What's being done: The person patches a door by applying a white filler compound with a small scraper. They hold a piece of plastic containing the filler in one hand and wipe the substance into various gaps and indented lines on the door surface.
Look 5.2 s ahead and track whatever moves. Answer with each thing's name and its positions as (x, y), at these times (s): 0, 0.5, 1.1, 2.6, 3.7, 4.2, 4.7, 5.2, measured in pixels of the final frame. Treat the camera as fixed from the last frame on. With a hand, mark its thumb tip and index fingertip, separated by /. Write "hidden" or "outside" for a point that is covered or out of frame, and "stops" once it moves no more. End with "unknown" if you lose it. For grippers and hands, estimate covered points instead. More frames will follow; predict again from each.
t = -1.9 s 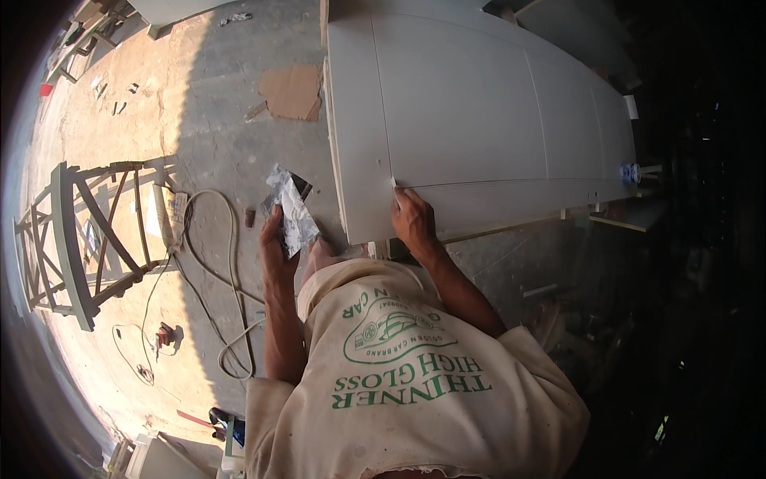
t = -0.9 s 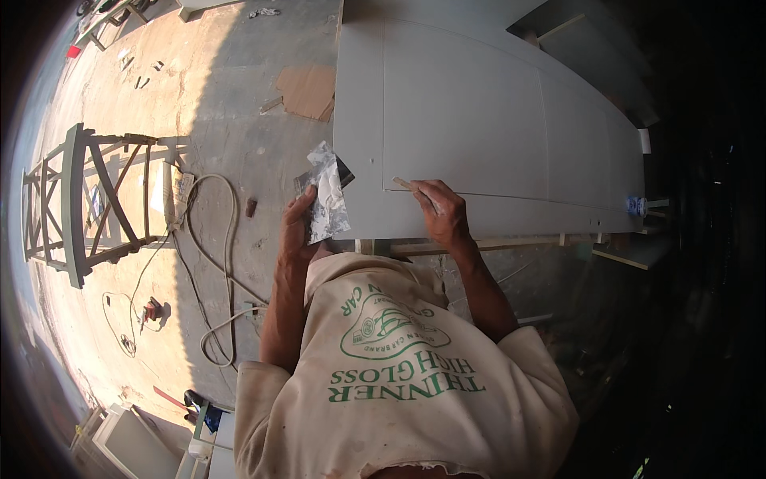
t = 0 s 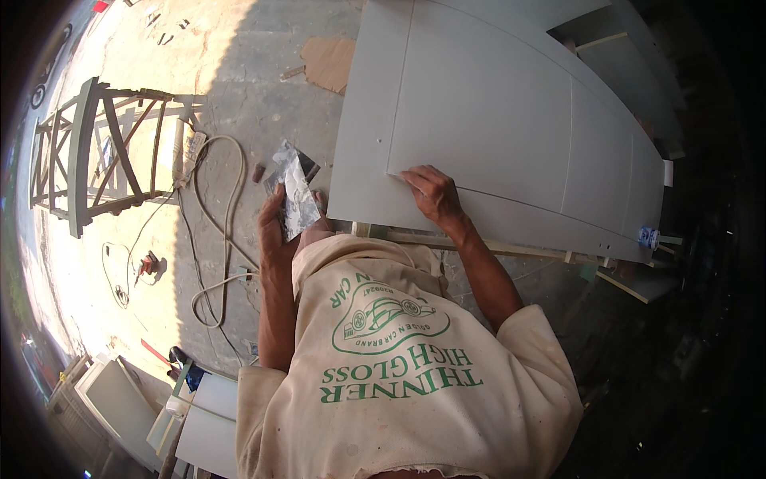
filler-smeared plastic sheet: (296, 192) (299, 189) (301, 188) (306, 189) (305, 208) (288, 193) (263, 214) (290, 158)
narrow wooden stick: (397, 177) (410, 177) (397, 177) (442, 177) hidden hidden (454, 188) (454, 188)
small black scraper: (309, 166) (313, 164) (315, 164) (320, 165) (391, 142) (430, 159) (424, 8) (397, 34)
left hand: (278, 190)/(293, 176) (282, 186)/(296, 173) (282, 187)/(297, 174) (289, 185)/(302, 180) (295, 194)/(307, 193) (276, 179)/(288, 176) (249, 207)/(263, 188) (275, 150)/(283, 152)
right hand: (414, 182)/(407, 176) (430, 186)/(423, 177) (417, 184)/(409, 178) (453, 184)/(449, 176) (396, 147)/(395, 148) (422, 158)/(421, 150) (426, 12)/(423, 10) (401, 113)/(397, 109)

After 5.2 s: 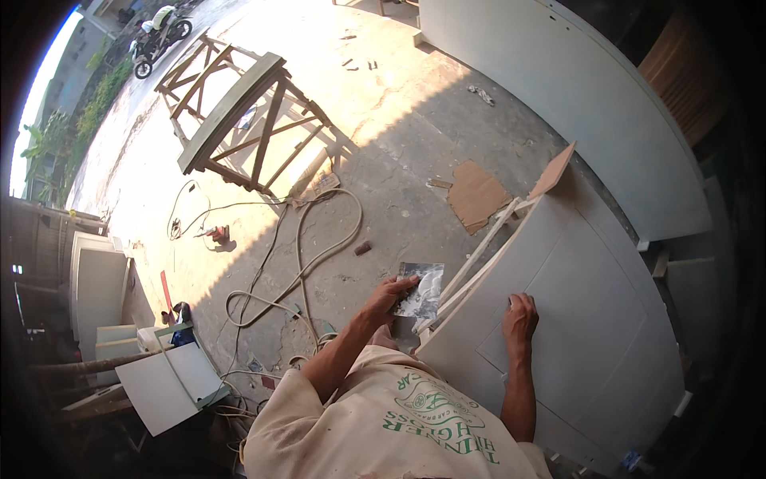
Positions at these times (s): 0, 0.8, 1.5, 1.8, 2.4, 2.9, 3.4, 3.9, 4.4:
filler-smeared plastic sheet: (420, 291) (423, 321) (417, 319) (423, 318) (394, 311) (386, 304) (375, 301) (383, 292) (385, 294)
small black scraper: (550, 244) (452, 326) (474, 321) (465, 329) (503, 336) (541, 282) (576, 221) (576, 218) (568, 221)
left hand: (413, 277)/(417, 282) (417, 304)/(427, 308) (409, 306)/(415, 302) (417, 305)/(422, 301) (386, 298)/(394, 297) (376, 293)/(382, 294) (365, 289)/(367, 287) (375, 282)/(376, 278) (376, 284)/(377, 280)
right hand: (513, 302)/(512, 297) (451, 344)/(445, 327) (469, 339)/(463, 323) (464, 342)/(456, 329) (497, 338)/(504, 326) (538, 282)/(543, 275) (575, 228)/(575, 219) (576, 221)/(575, 214) (570, 225)/(567, 220)

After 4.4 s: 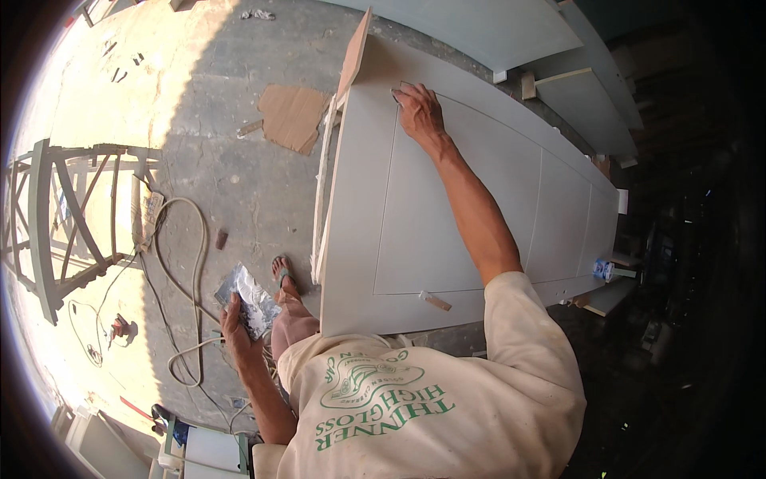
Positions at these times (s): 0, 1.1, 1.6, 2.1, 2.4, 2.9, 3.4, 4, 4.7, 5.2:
filler-smeared plastic sheet: (249, 299) (246, 303) (246, 302) (246, 302) (246, 301) (243, 309) (245, 301) (244, 304) (240, 310) (267, 313)
small black scraper: (397, 96) (373, 85) (374, 86) (372, 81) (372, 79) (385, 52) (385, 50) (381, 48) (426, 276) (372, 325)
left hand: (233, 298)/(233, 292) (231, 299)/(231, 292) (229, 301)/(232, 294) (232, 301)/(231, 295) (231, 301)/(231, 294) (225, 307)/(226, 303) (229, 301)/(230, 297) (228, 303)/(229, 297) (221, 309)/(226, 300) (252, 307)/(258, 300)
right hand: (403, 99)/(396, 94) (378, 91)/(371, 84) (381, 90)/(374, 86) (378, 87)/(370, 84) (376, 87)/(371, 83) (390, 60)/(385, 54) (390, 60)/(387, 59) (388, 57)/(383, 53) (425, 278)/(423, 267) (372, 329)/(373, 316)

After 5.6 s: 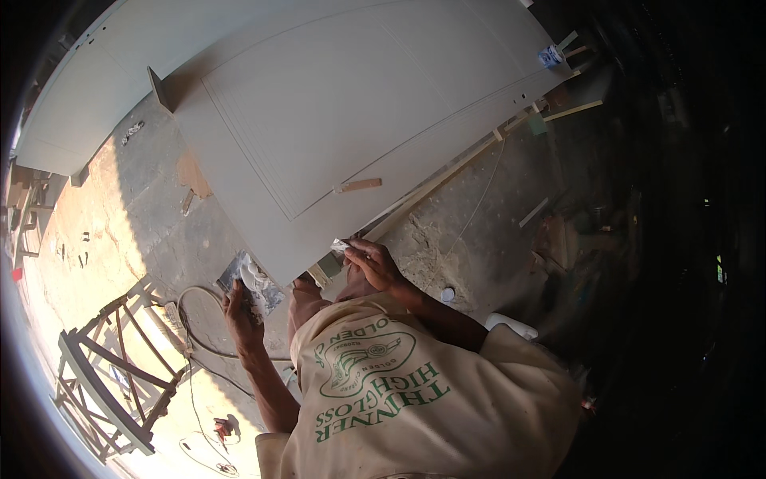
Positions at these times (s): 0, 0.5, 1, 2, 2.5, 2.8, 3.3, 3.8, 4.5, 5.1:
filler-smeared plastic sheet: (251, 285) (307, 279) (296, 302) (267, 304) (270, 323) (291, 313) (306, 292) (301, 285) (258, 338) (264, 336)
narrow wooden stick: (359, 184) (359, 184) (359, 184) (359, 184) (332, 205) (337, 168) (374, 129) stops
small black scraper: (346, 248) (409, 197) (409, 112) (411, 120) (345, 201) (355, 167) (340, 201) (319, 257) (295, 236) (315, 218)
left hand: (237, 283)/(241, 280) (291, 276)/(296, 275) (282, 304)/(288, 296) (251, 307)/(255, 292) (254, 324)/(256, 315) (274, 322)/(276, 313) (288, 295)/(292, 289) (284, 280)/(289, 276) (243, 338)/(247, 333) (250, 338)/(253, 336)
right hand: (348, 251)/(340, 247) (413, 197)/(407, 188) (419, 127)/(412, 113) (413, 127)/(410, 123) (347, 210)/(339, 181) (352, 173)/(340, 151) (348, 204)/(333, 200) (344, 265)/(324, 267) (307, 237)/(295, 231) (326, 225)/(316, 218)

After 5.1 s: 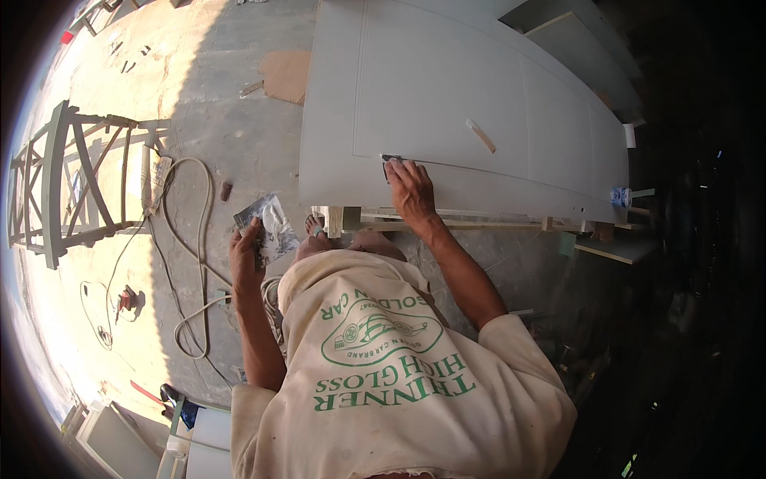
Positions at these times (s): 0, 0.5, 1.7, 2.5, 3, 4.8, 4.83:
filler-smeared plastic sheet: (268, 229) (273, 225) (348, 209) (330, 202) (335, 197) (387, 186) (400, 185)
small black scraper: (390, 164) (409, 169) (402, 208) (425, 181) (451, 184) (476, 178) (475, 178)
left hand: (254, 220)/(258, 221) (259, 216)/(261, 221) (343, 188)/(350, 191) (319, 186)/(326, 189) (325, 181)/(331, 185) (386, 170)/(389, 174) (397, 170)/(398, 174)
right hand: (394, 175)/(391, 164) (412, 184)/(407, 172) (427, 219)/(404, 212) (432, 191)/(429, 177) (458, 193)/(455, 178) (479, 191)/(475, 179) (479, 193)/(475, 181)

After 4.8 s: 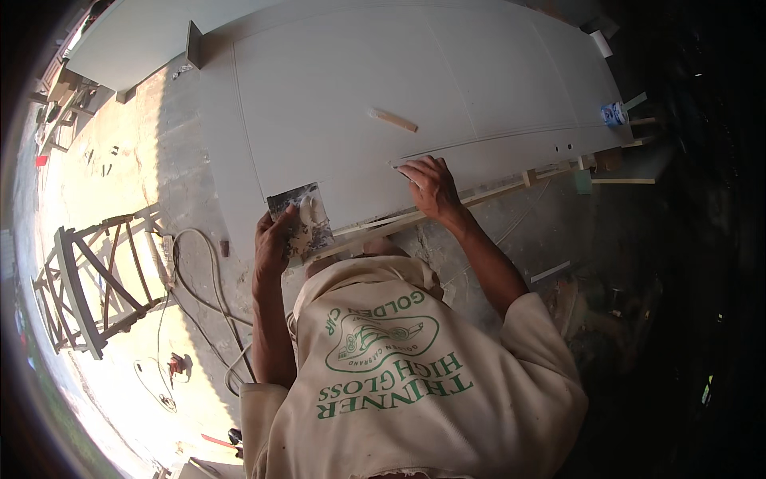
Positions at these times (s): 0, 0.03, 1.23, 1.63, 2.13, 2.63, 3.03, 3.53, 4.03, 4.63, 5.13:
filler-smeared plastic sheet: (300, 219) (313, 213) (334, 197) (331, 199) (334, 200) (333, 200) (327, 204) (310, 210) (322, 204) (369, 179) (418, 174)
small black scraper: (401, 170) (396, 171) (410, 160) (433, 149) (452, 148) (464, 146) (443, 146) (448, 145) (471, 145) (480, 147) (444, 166)
left hand: (292, 205)/(300, 207) (302, 201)/(309, 203) (323, 185)/(331, 186) (320, 190)/(325, 189) (323, 190)/(328, 194) (320, 191)/(324, 197) (314, 196)/(318, 202) (298, 205)/(304, 206) (310, 200)/(312, 207) (360, 168)/(365, 171) (420, 158)/(420, 163)
right hand: (409, 181)/(400, 171) (408, 185)/(396, 175) (415, 174)/(409, 162) (438, 168)/(432, 156) (457, 162)/(452, 151) (469, 161)/(464, 150) (443, 151)/(445, 146) (449, 160)/(446, 146) (476, 157)/(471, 147) (484, 158)/(479, 147) (453, 183)/(440, 176)

